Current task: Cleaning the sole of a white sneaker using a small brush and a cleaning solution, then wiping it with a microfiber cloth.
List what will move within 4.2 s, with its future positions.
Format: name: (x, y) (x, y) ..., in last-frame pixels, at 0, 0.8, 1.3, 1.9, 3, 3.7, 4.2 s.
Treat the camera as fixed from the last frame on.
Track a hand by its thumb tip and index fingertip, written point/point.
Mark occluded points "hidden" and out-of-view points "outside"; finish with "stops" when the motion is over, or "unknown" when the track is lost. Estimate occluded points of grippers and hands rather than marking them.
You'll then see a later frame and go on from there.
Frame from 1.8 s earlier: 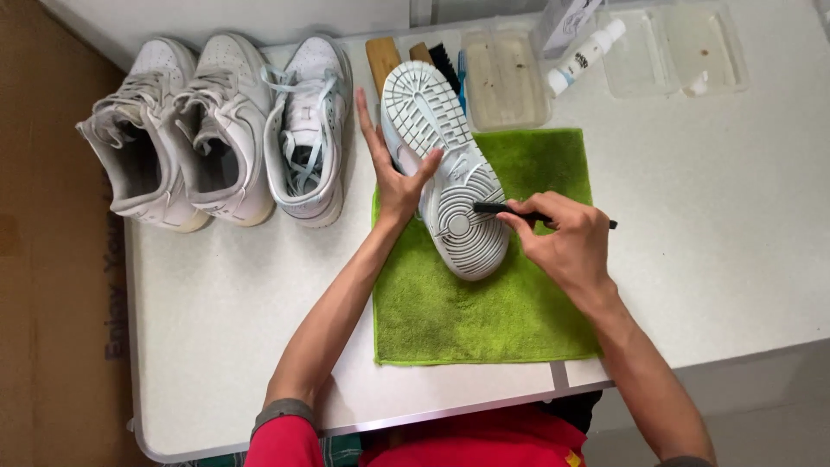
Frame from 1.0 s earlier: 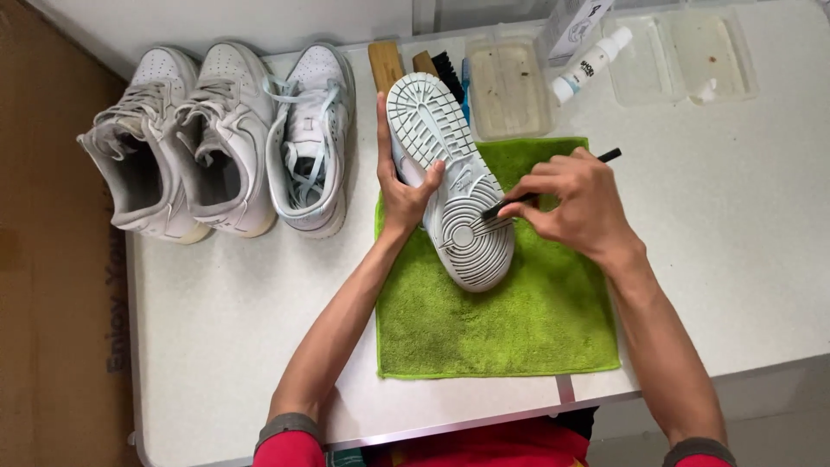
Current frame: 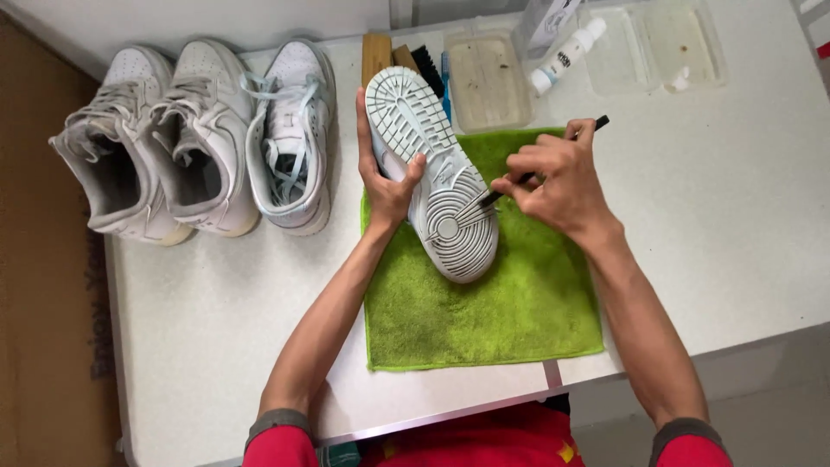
thin black toothbrush-style brush: (542, 162) (545, 165) (542, 167) (523, 180) (528, 177) (538, 171) (539, 172)
right hand: (492, 186)/(518, 188) (503, 167)/(526, 185) (485, 184)/(512, 189) (466, 195)/(496, 213) (481, 191)/(500, 206) (500, 178)/(513, 201) (494, 187)/(514, 206)

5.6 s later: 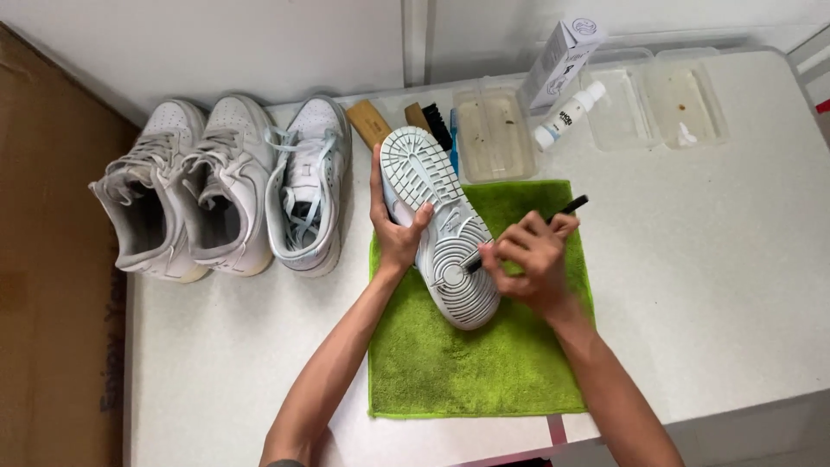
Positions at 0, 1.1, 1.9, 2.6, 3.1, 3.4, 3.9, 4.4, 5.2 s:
thin black toothbrush-style brush: (527, 233) (549, 223) (552, 221) (557, 213) (558, 151) (559, 144) (560, 153) (540, 221) (540, 231)
right hand: (484, 243)/(502, 262) (513, 226)/(523, 246) (512, 224)/(527, 245) (521, 203)/(531, 229) (519, 150)/(521, 149) (520, 142)/(523, 144) (522, 147)/(525, 148) (489, 247)/(499, 235) (487, 249)/(503, 255)

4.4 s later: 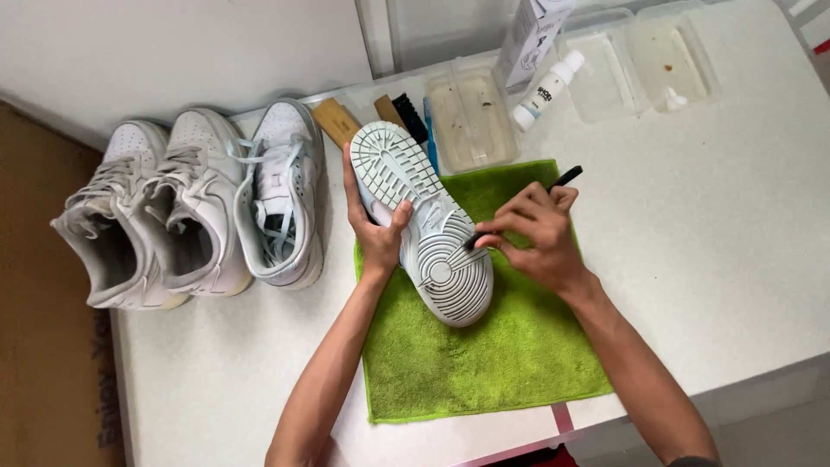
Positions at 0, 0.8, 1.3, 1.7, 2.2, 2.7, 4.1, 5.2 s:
thin black toothbrush-style brush: (524, 209) (525, 220) (522, 223) (537, 211) (533, 213) (516, 221) (533, 220) (523, 240)
right hand: (474, 242)/(483, 228) (471, 245)/(489, 249) (472, 248)/(481, 254) (490, 234)/(497, 236) (484, 236)/(495, 242) (469, 246)/(487, 252) (482, 244)/(499, 249) (469, 269)/(501, 259)

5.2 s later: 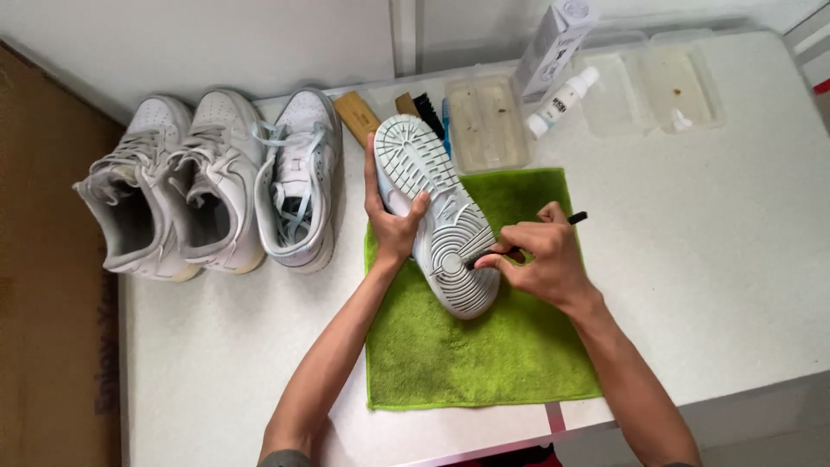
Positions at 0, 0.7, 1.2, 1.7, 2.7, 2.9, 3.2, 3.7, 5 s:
white sneaker with light blue accents: (436, 215) (436, 215) (420, 216) stops
thin black toothbrush-style brush: (527, 241) (538, 225) (548, 204) (534, 208) (539, 134) (546, 145) (544, 209) (524, 218) (534, 204)
left hand: (429, 195)/(366, 135) (428, 192)/(366, 131) (407, 214)/(326, 166) (400, 209)/(333, 160) (411, 204)/(349, 150) (413, 205)/(348, 149) (419, 209)/(344, 149) (411, 207)/(340, 152) (413, 206)/(343, 152)
right hand: (472, 265)/(504, 258) (488, 237)/(518, 247) (511, 212)/(520, 203) (503, 209)/(505, 202) (497, 124)/(498, 127) (495, 138)/(505, 140) (503, 230)/(506, 220) (479, 244)/(489, 244) (486, 233)/(501, 234)

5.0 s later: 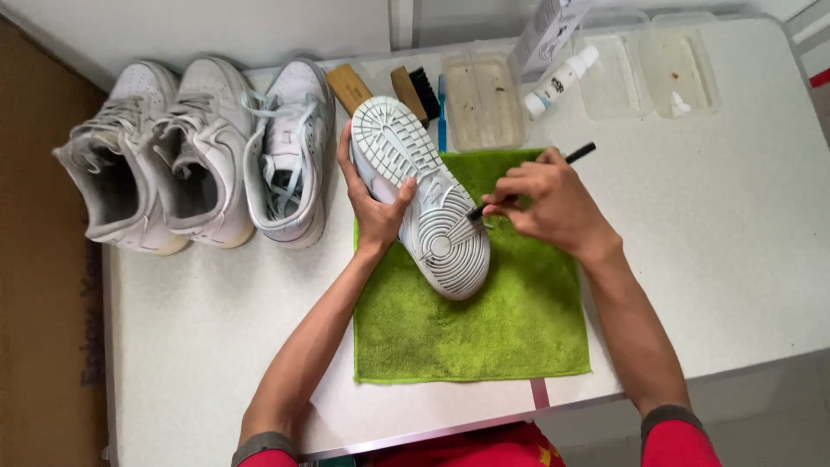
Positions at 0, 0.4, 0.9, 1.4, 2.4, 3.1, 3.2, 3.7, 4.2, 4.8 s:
thin black toothbrush-style brush: (532, 182) (513, 194) (513, 200) (544, 180) (530, 201) (514, 213) (515, 212) (524, 202) (535, 191) (513, 207)
right hand: (482, 210)/(497, 212) (472, 227)/(488, 226) (470, 228)/(479, 228) (498, 205)/(507, 199) (481, 228)/(488, 228) (467, 232)/(479, 239) (467, 233)/(478, 240) (481, 232)/(497, 232) (489, 212)/(495, 211) (462, 237)/(475, 236)

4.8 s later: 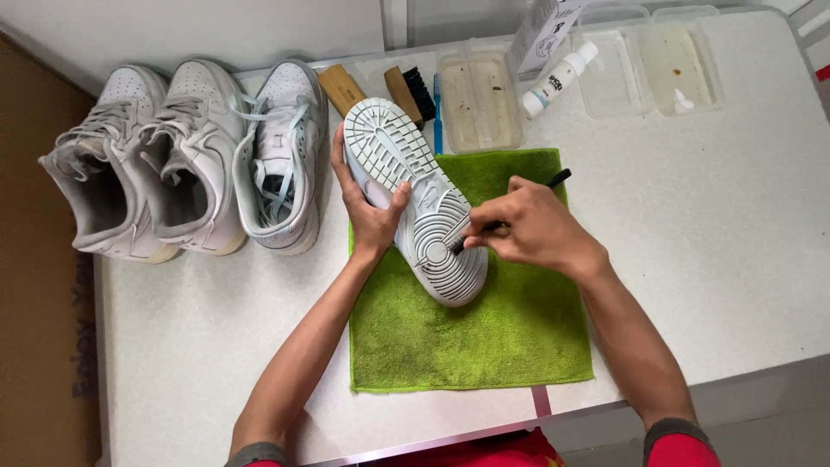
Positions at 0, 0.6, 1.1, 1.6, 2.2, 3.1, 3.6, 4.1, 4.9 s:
thin black toothbrush-style brush: (511, 211) (509, 209) (506, 203) (515, 200) (527, 200) (514, 207) (517, 212) (511, 205) (508, 206)
right hand: (459, 243)/(472, 242) (462, 235)/(479, 235) (456, 230)/(473, 234) (469, 230)/(488, 228) (481, 228)/(491, 223) (468, 236)/(480, 236) (467, 238)/(478, 244) (461, 236)/(476, 235) (455, 239)/(475, 237)

